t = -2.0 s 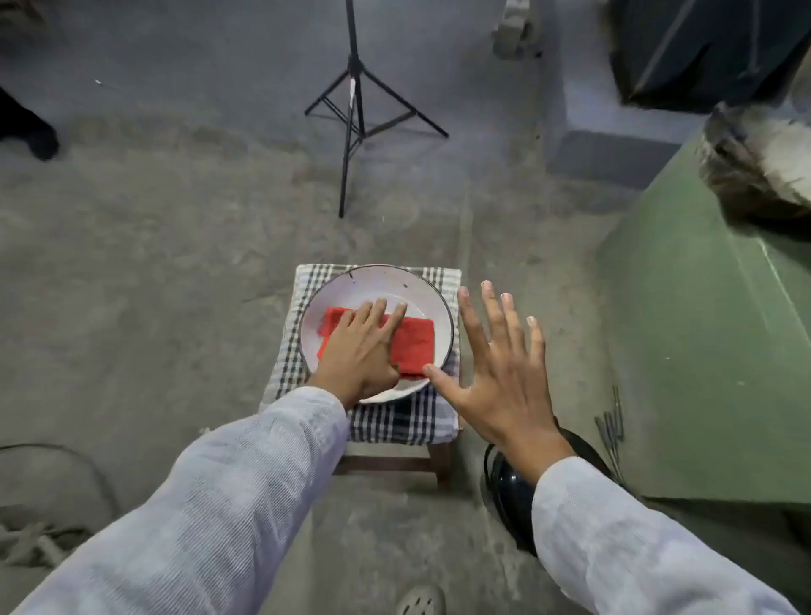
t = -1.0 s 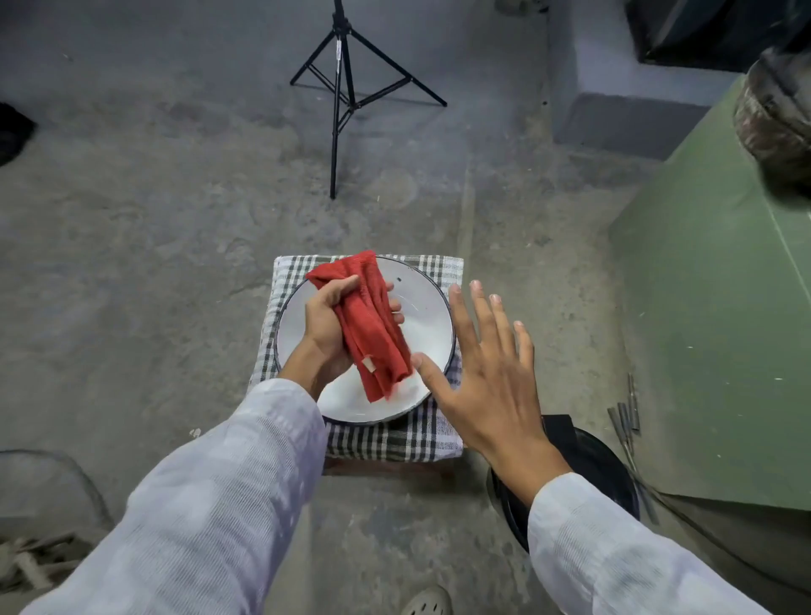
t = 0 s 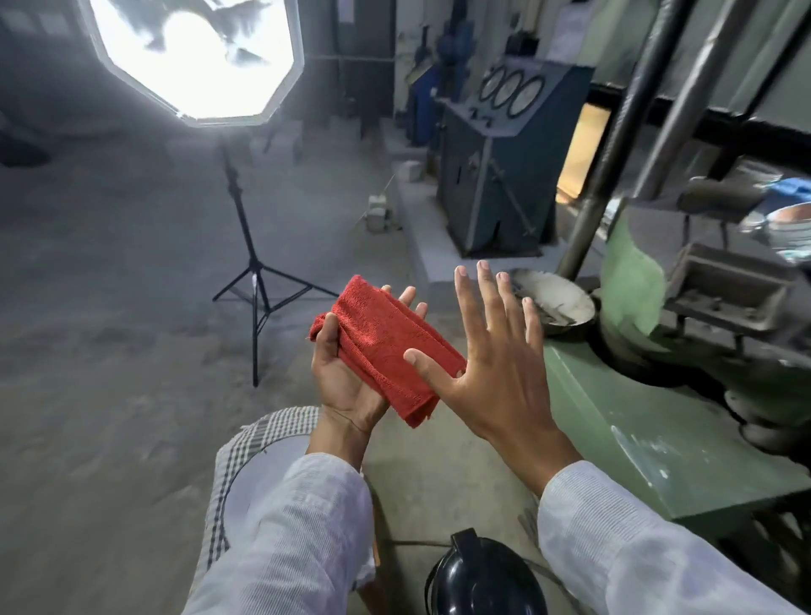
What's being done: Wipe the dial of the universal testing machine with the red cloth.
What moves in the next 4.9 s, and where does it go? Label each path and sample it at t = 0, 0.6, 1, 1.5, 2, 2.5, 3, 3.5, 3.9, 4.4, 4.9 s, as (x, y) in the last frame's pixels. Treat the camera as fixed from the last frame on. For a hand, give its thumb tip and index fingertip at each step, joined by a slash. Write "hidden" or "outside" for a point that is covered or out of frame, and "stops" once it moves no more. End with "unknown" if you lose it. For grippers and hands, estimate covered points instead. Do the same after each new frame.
red cloth: (390, 347) outside hidden hidden hidden hidden hidden hidden hidden hidden hidden
left hand: (355, 312)/(403, 301) outside unknown
right hand: (412, 347)/(466, 265) outside unknown

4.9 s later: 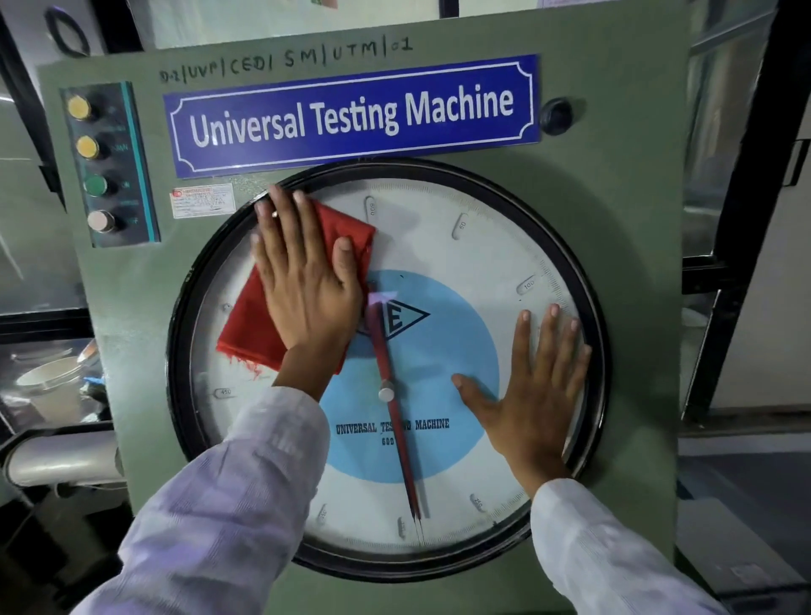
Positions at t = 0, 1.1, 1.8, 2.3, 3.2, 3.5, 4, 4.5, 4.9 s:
red cloth: (298, 289) (484, 313) (266, 301) (407, 306) (263, 324) (279, 312) (316, 303) (346, 274) (374, 276)
left hand: (347, 238)/(302, 196) (550, 318)/(556, 259) (302, 253)/(236, 220) (461, 304)/(459, 249) (300, 273)/(248, 243) (309, 271)/(263, 230) (368, 272)/(335, 225) (406, 255)/(377, 199) (430, 293)/(448, 233)
right hand: (462, 367)/(538, 314) (473, 380)/(563, 362) (451, 360)/(527, 307) (448, 343)/(527, 281) stops

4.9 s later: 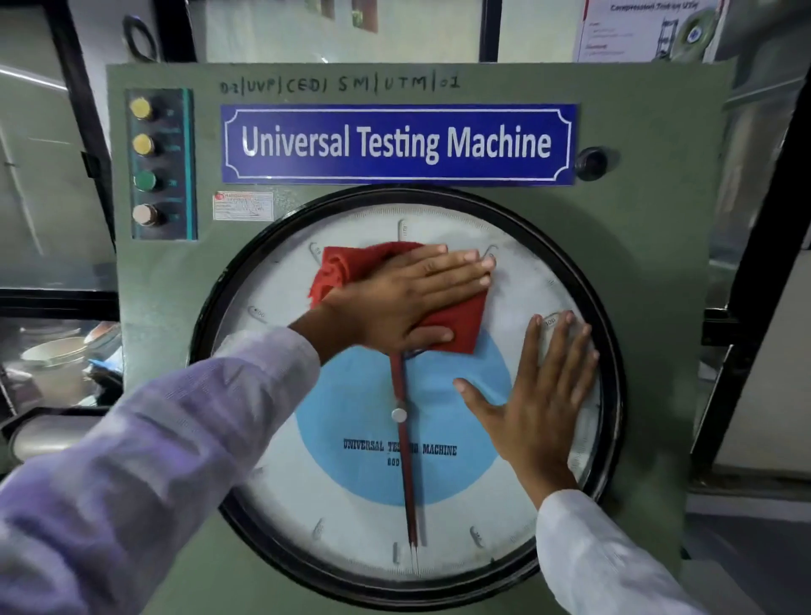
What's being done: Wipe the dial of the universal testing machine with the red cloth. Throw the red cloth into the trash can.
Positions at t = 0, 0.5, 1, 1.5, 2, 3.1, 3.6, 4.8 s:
red cloth: (400, 297) (255, 256) (452, 231) (319, 225) (267, 259) hidden hidden hidden
left hand: (453, 319)/(478, 263) (291, 220)/(249, 204) (512, 231)/(489, 186) (382, 230)/(336, 165) (259, 265)/(274, 213) unknown

